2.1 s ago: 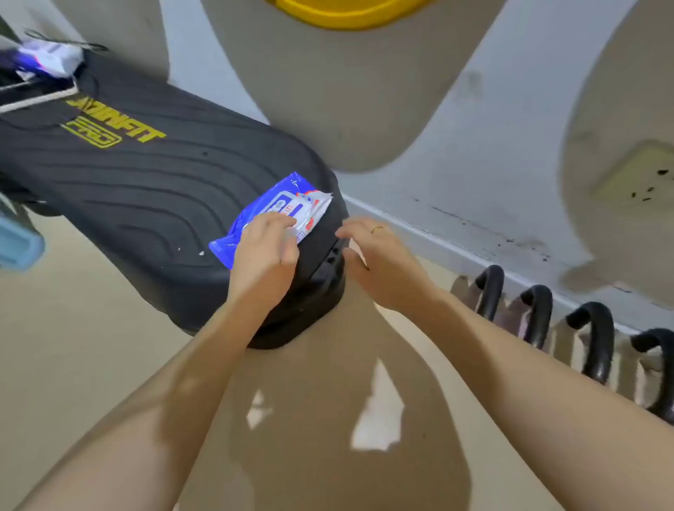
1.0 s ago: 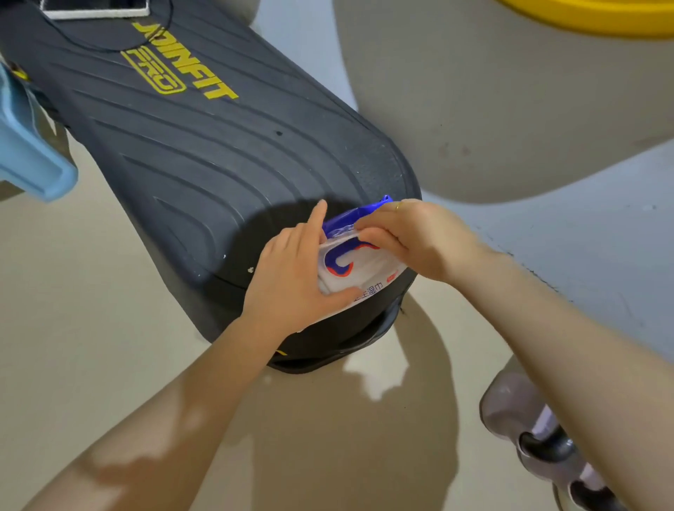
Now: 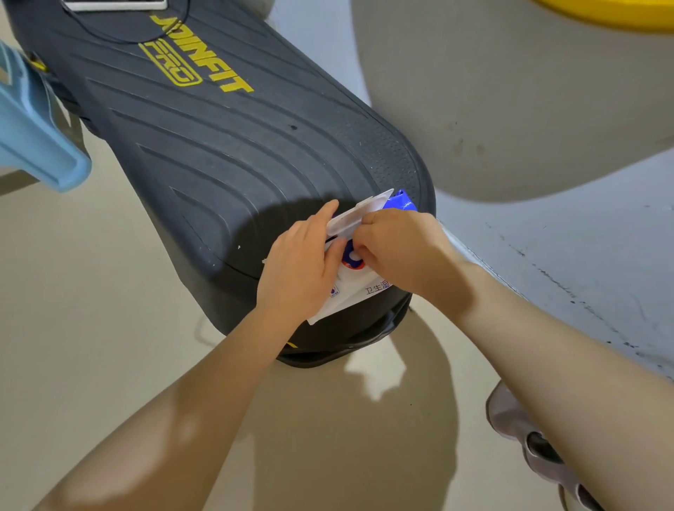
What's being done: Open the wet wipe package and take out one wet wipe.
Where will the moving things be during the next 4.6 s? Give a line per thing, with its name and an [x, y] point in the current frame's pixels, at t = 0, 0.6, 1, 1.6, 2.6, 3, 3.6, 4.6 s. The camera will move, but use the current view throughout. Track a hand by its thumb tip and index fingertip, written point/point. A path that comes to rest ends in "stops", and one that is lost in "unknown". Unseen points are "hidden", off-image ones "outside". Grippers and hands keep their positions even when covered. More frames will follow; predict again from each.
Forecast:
blue and white wet wipe package: [343, 258] [344, 257] [345, 257] [345, 257] [355, 255] [356, 257] [359, 251] [363, 250]
white wet wipe: hidden hidden [364, 250] [368, 247] [352, 250] [361, 248] [377, 244] [458, 249]
left hand: [342, 231]/[332, 194] [353, 240]/[332, 193] [352, 240]/[331, 195] [354, 243]/[335, 197] [337, 249]/[335, 242] [349, 239]/[347, 237] [352, 247]/[341, 250] [377, 247]/[361, 249]
right hand: [362, 237]/[356, 229] [351, 238]/[350, 238] [387, 237]/[385, 246] [385, 234]/[384, 243] [360, 240]/[361, 253] [367, 237]/[365, 247] [396, 237]/[394, 244] [493, 207]/[485, 207]

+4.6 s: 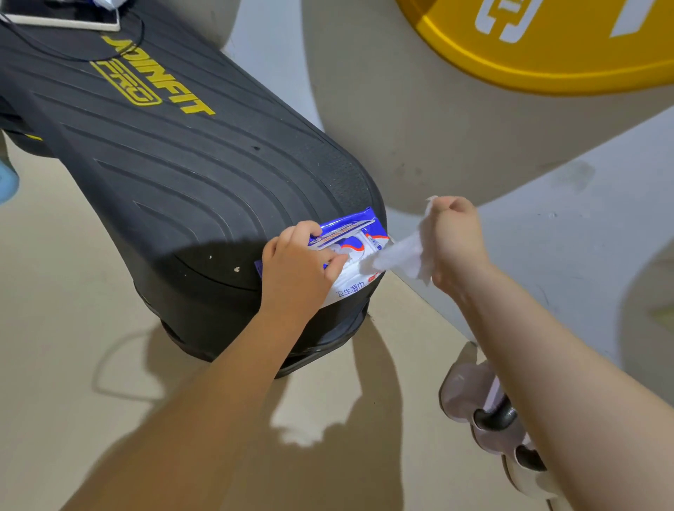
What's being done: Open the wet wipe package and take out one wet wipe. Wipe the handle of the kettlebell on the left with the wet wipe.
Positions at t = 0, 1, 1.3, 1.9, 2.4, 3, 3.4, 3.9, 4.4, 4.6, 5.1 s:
blue and white wet wipe package: [326, 258] [346, 257] stops
white wet wipe: [409, 251] [488, 316] [532, 379] [542, 382] [520, 365] [517, 352] [498, 352] [503, 362] [515, 336] [505, 346] [513, 341]
left hand: [341, 252]/[327, 256] [489, 325]/[472, 324] [534, 372]/[537, 367] [519, 405]/[516, 387] [519, 407]/[519, 399] [522, 406]/[518, 390] [517, 405]/[509, 396] [518, 404]/[503, 394] [520, 404]/[508, 393] [518, 404]/[505, 392] [520, 403]/[509, 398]
right hand: [433, 215]/[427, 215] [509, 302]/[505, 305] [550, 363]/[526, 362] [549, 371]/[539, 385] [508, 359]/[510, 376] [512, 365]/[506, 361] [514, 353]/[503, 358] [503, 343]/[516, 364] [510, 340]/[504, 331] [505, 348]/[506, 344] [522, 348]/[516, 340]

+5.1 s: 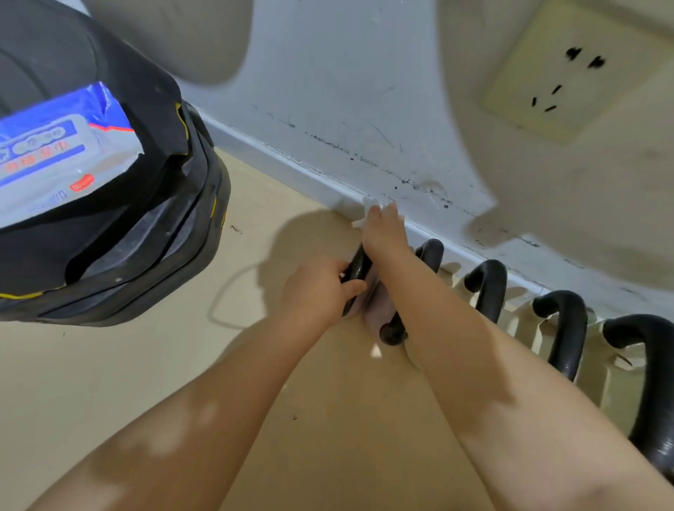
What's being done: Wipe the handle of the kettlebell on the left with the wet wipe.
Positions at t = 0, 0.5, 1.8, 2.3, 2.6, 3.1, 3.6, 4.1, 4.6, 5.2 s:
white wet wipe: [372, 210] [360, 235] [348, 255] [360, 246] [335, 282] [334, 303] [358, 265] [364, 256] [356, 250] [376, 243]
pink kettlebell with black handle: [355, 274] [349, 277] [339, 290] [344, 283] [359, 259] [358, 263] [345, 283] [350, 279] [345, 284] [350, 286]
left hand: [362, 278]/[359, 275] [343, 279]/[361, 274] [315, 276]/[340, 275] [309, 278]/[337, 275] [295, 264]/[310, 249] [282, 278]/[308, 267] [319, 295]/[335, 287] [357, 288]/[365, 276] [353, 324]/[350, 310] [362, 321]/[361, 311]
right hand: [376, 214]/[383, 208] [378, 224]/[377, 231] [349, 238]/[376, 215] [360, 239]/[369, 221] [342, 309]/[356, 313] [368, 311]/[347, 299] [384, 236]/[371, 230] [379, 251]/[361, 233] [352, 235]/[365, 248] [379, 235]/[368, 253]

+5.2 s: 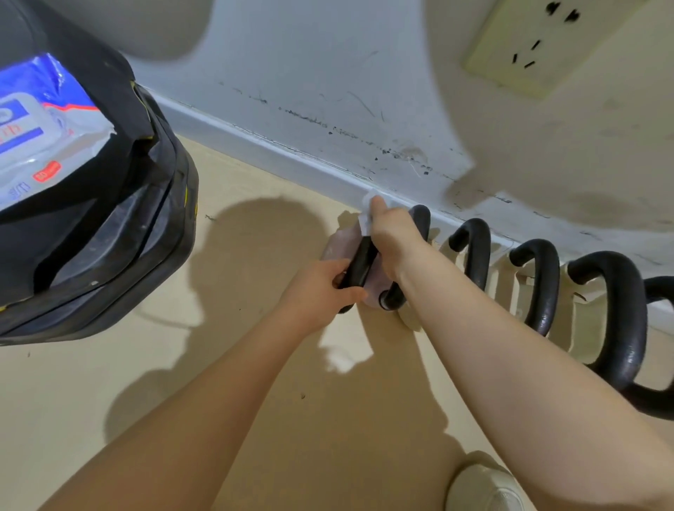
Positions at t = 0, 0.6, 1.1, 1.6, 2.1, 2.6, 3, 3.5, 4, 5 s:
white wet wipe: [369, 213] [342, 272] [419, 207] [403, 229] [409, 221] [399, 230] [391, 237] [407, 227] [423, 217] [404, 273]
pink kettlebell with black handle: [351, 257] [347, 238] [351, 242] [364, 236] [361, 244] stops
pink kettlebell with black handle: [394, 272] [394, 272] [394, 272] [406, 270] [414, 273] [411, 285] [410, 280] [416, 266] [415, 270] [410, 265]
left hand: [365, 290]/[361, 282] [312, 282]/[337, 258] [369, 252]/[364, 227] [385, 246]/[380, 210] [420, 270]/[411, 280] [415, 301]/[403, 308] [408, 290]/[403, 294] [414, 270]/[408, 275] [413, 270]/[409, 278] [395, 276]/[407, 261]
right hand: [370, 205]/[364, 223] [336, 277]/[340, 281] [434, 216]/[429, 207] [430, 239]/[415, 226] [424, 261]/[404, 259] [400, 241]/[415, 253] [387, 226]/[406, 244] [427, 204]/[411, 221] [428, 221]/[410, 210] [414, 263]/[391, 280]

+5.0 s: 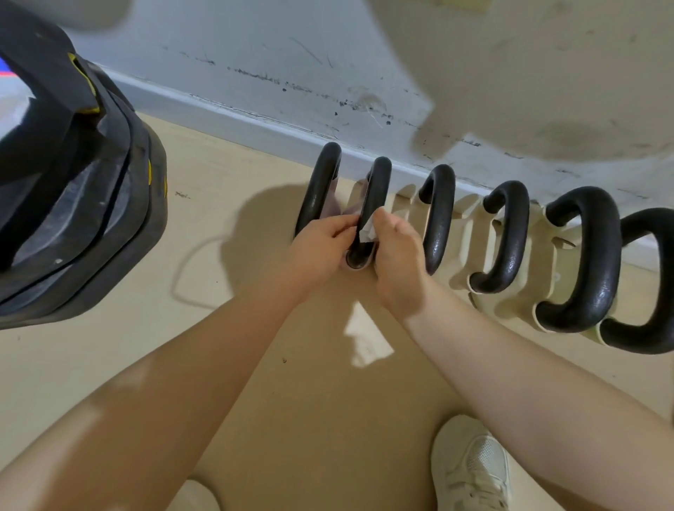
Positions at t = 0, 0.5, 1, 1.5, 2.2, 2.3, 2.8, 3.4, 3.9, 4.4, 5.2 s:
white wet wipe: [369, 229] [386, 235] [359, 194] hidden hidden hidden [349, 249] [432, 129] [355, 194] [358, 187] hidden
left hand: [355, 230]/[370, 216] [355, 234]/[364, 215] [351, 249]/[362, 252] [365, 249]/[362, 233] [322, 255]/[333, 248] [317, 268]/[329, 264] [315, 256]/[328, 259] [373, 243]/[361, 227] [375, 234]/[368, 219] [384, 220]/[371, 222] [387, 234]/[380, 235]
right hand: [376, 216]/[357, 237] [363, 250]/[374, 232] [346, 216]/[347, 212] [367, 173]/[368, 190] [361, 265]/[361, 263] [365, 249]/[363, 248] [376, 238]/[363, 227] [428, 145]/[430, 127] [370, 198]/[382, 206] [369, 179]/[362, 184] [383, 153]/[381, 173]

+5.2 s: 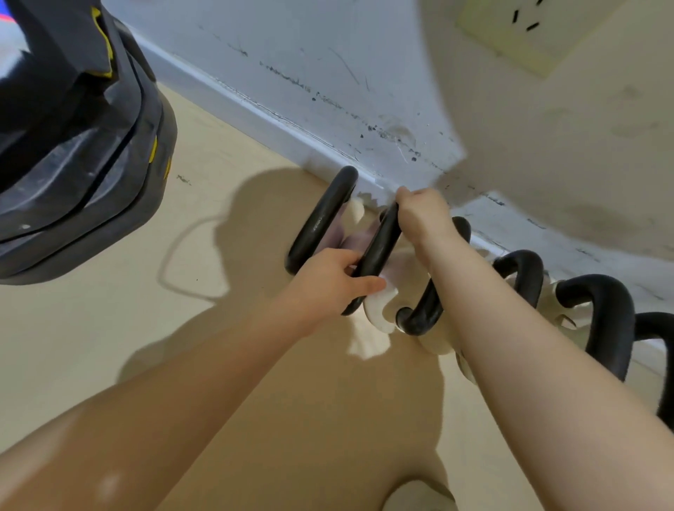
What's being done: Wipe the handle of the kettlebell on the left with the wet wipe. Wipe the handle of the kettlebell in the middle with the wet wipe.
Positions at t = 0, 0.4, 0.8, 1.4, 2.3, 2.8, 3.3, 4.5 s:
white wet wipe: hidden hidden hidden [382, 335] [436, 293] [434, 300] [624, 265] [454, 232]
pink kettlebell with black handle: [371, 255] [371, 250] [366, 255] [387, 245] stops
left hand: [385, 278]/[378, 276] [385, 266]/[385, 263] [355, 263]/[380, 264] [369, 288]/[381, 298] [410, 289]/[420, 282] [423, 291]/[424, 282] [407, 249]/[410, 270] [456, 289]/[442, 296]
right hand: [400, 189]/[395, 210] [407, 199]/[385, 217] [380, 258]/[350, 264] [380, 324]/[377, 331] [470, 278]/[443, 267] [466, 274]/[443, 266] [656, 247]/[649, 249] [446, 225]/[444, 248]

